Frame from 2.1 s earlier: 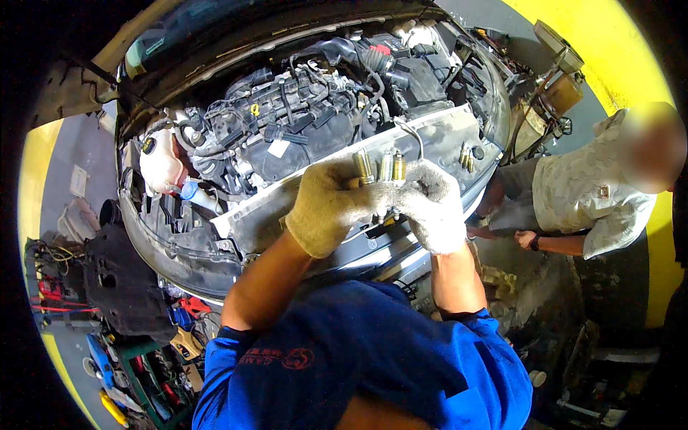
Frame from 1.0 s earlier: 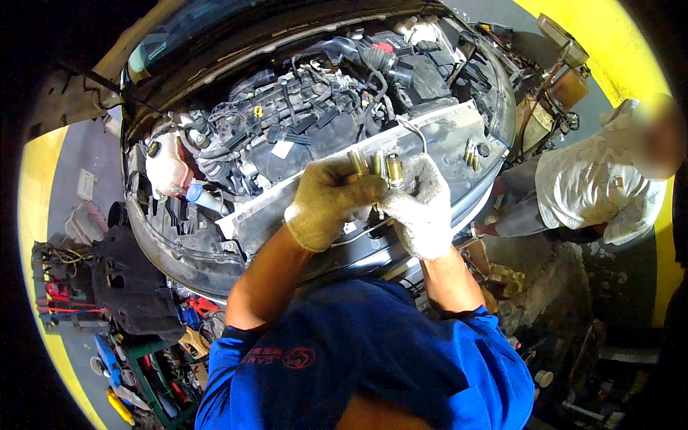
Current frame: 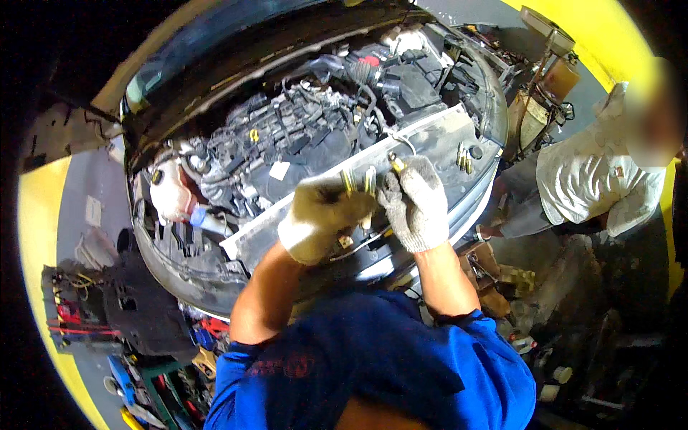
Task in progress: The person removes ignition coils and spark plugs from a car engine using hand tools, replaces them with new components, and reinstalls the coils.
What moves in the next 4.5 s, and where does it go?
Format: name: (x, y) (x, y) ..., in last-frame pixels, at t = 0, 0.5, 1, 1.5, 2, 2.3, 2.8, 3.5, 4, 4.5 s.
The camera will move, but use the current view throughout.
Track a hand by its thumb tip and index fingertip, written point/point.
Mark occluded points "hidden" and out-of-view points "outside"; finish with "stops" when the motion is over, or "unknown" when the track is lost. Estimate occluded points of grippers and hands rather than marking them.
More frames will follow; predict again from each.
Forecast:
used spark plug with dark tip: (399, 169) (402, 189) (413, 205) (484, 169) (467, 177) (457, 175) (456, 168) stops
new spark plug with white insulator: (370, 191) (377, 192) (375, 194) (374, 219) (338, 222) (332, 227) (334, 223) (328, 203) (365, 190) (436, 172)
new spark plug with white insulator: (349, 186) (360, 187) (359, 188) (357, 209) (321, 216) (315, 221) (317, 221) (313, 207) (312, 205) (296, 250)
left hand: (372, 198)/(370, 199) (381, 202)/(378, 206) (376, 200)/(372, 202) (373, 223)/(375, 216) (338, 222)/(340, 216) (331, 227)/(333, 219) (335, 229)/(336, 229) (319, 204)/(328, 199) (322, 207)/(336, 211) (307, 259)/(307, 246)
right hand: (409, 172)/(406, 169) (413, 193)/(403, 200) (426, 217)/(409, 204) (485, 190)/(483, 182) (470, 188)/(463, 180) (457, 185)/(454, 180) (453, 173)/(454, 167) (389, 218)/(389, 209) (386, 210)/(379, 215) (449, 193)/(440, 201)

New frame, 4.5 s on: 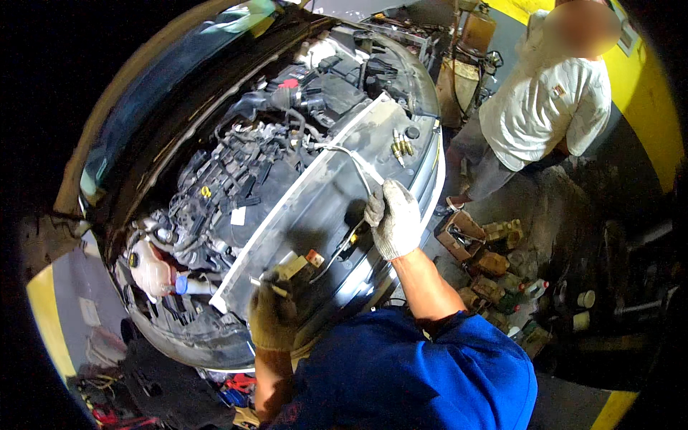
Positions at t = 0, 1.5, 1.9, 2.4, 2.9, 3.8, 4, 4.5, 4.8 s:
new spark plug with white insulator: (368, 169) (406, 168) (411, 162) (420, 132) (312, 188) (196, 188) (200, 191) hidden hidden
new spark plug with white insulator: (270, 286) (360, 140) (364, 143) (346, 145) (251, 328) (188, 278) (191, 286) stops
left hand: (281, 291)/(279, 279) (365, 161)/(366, 140) (372, 163)/(376, 137) (342, 136)/(348, 133) (244, 330)/(249, 322) (182, 275)/(193, 273) (186, 281)/(197, 280) (185, 284)/(199, 284) (186, 287)/(199, 286)
right hand: (387, 183)/(381, 193) (421, 187)/(411, 213) (423, 182)/(413, 208) (434, 168)/(414, 177) (328, 198)/(330, 201) (194, 183)/(198, 180) (198, 187)/(202, 184) (208, 193)/(209, 191) (211, 197)/(210, 192)

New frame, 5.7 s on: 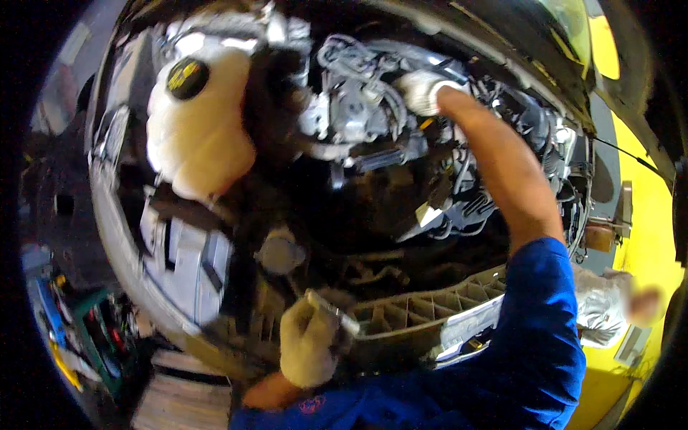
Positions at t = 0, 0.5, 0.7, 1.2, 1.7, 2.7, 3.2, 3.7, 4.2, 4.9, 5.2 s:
new spark plug with white insulator: (333, 312) (363, 300) (397, 274) (439, 83) hidden hidden hidden hidden hidden hidden hidden
bunch of empty spark plug boxes: (438, 347) (438, 347) (438, 347) (438, 347) (438, 347) (438, 347) (438, 347) (438, 347) (438, 347) (429, 342) (432, 322)
left hand: (325, 300)/(339, 301) (353, 300)/(368, 278) (356, 291)/(367, 276) (342, 289)/(354, 296) (338, 294)/(352, 305) (340, 302)/(354, 309) (339, 299)/(353, 311) (332, 292)/(336, 293) (283, 395)/(291, 376) outside (242, 429)/(239, 424)
right hand: (413, 100)/(404, 92) (399, 327)/(396, 310) (436, 278)/(430, 272) (436, 94)/(440, 94) (417, 104)/(418, 102) (423, 106)/(419, 105) (422, 104)/(420, 102) (499, 173)/(498, 160) (468, 374)/(472, 363) (434, 358)/(445, 346) (448, 339)/(455, 321)

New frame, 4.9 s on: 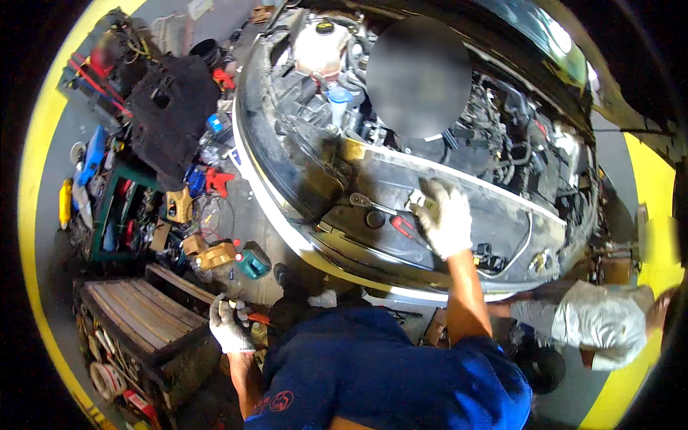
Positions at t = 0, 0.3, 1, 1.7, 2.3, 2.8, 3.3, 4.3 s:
bunch of empty spark plug boxes: (421, 200) (427, 206) (425, 205) (313, 262) hidden hidden hidden hidden
left hand: (223, 301)/(223, 293) (208, 266)/(210, 259) (232, 282)/(230, 274) (290, 284)/(285, 267) (147, 350)/(142, 350) (151, 381)/(148, 386) (152, 381)/(149, 386) (224, 291)/(227, 273)
right hand: (424, 209)/(432, 184) (441, 215)/(445, 193) (443, 219)/(443, 197) (321, 287)/(316, 254) (183, 267)/(178, 257) (126, 336)/(120, 337) (114, 338)/(110, 340) (248, 308)/(241, 291)

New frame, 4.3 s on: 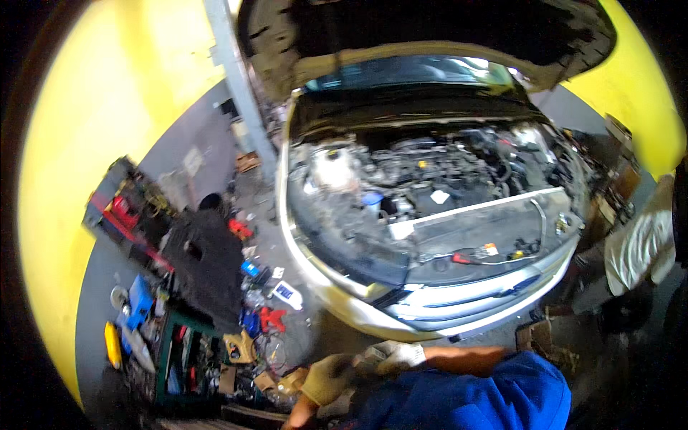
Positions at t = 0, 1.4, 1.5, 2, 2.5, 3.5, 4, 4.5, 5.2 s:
small white spark plug box: hidden (438, 301) (434, 298) (437, 288) (426, 310) hidden hidden hidden hidden
small white spark plug box: hidden (458, 282) (458, 281) (455, 281) (444, 294) (377, 330) (368, 321) (378, 327) (421, 315)
new spark plug with white insulator: hidden hidden hidden hidden hidden (361, 351) (347, 334) (339, 339) (391, 333)
left hand: (350, 370)/(345, 357) (428, 312)/(422, 303) (427, 309)/(422, 300) (434, 303)/(432, 304) (417, 312)/(426, 307) (361, 362)/(361, 349) (326, 374)/(310, 363) (338, 333)/(347, 329) (406, 330)/(401, 326)
right hand: (378, 372)/(364, 365) (446, 295)/(432, 290) (446, 292)/(433, 289) (447, 283)/(439, 281) (439, 300)/(436, 291) (367, 336)/(359, 332) (360, 321)/(357, 320) (369, 339)/(365, 333) (430, 312)/(423, 305)

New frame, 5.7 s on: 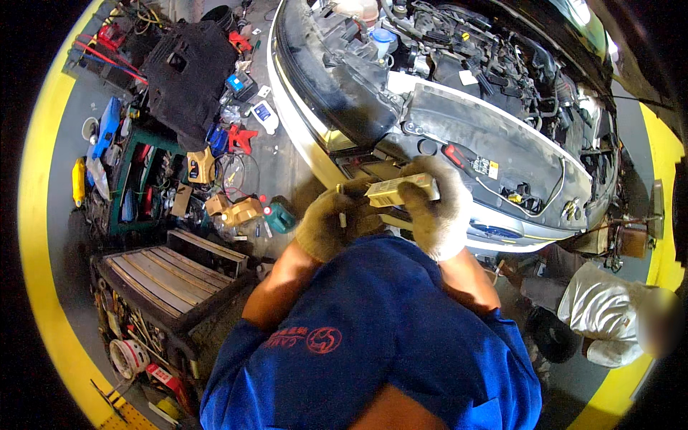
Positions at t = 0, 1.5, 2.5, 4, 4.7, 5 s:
new spark plug with white insulator: (342, 204) (237, 131) (454, 51) (461, 63) stops
new spark plug with white insulator: hidden (453, 152) (509, 47) hidden hidden hidden
left hand: (353, 199)/(379, 182) (255, 125)/(255, 117) (462, 54)/(463, 55) (472, 65)/(470, 66) stops
right hand: (408, 183)/(417, 161) (475, 167)/(467, 176) (502, 53)/(505, 55) (487, 56)/(485, 54) stops

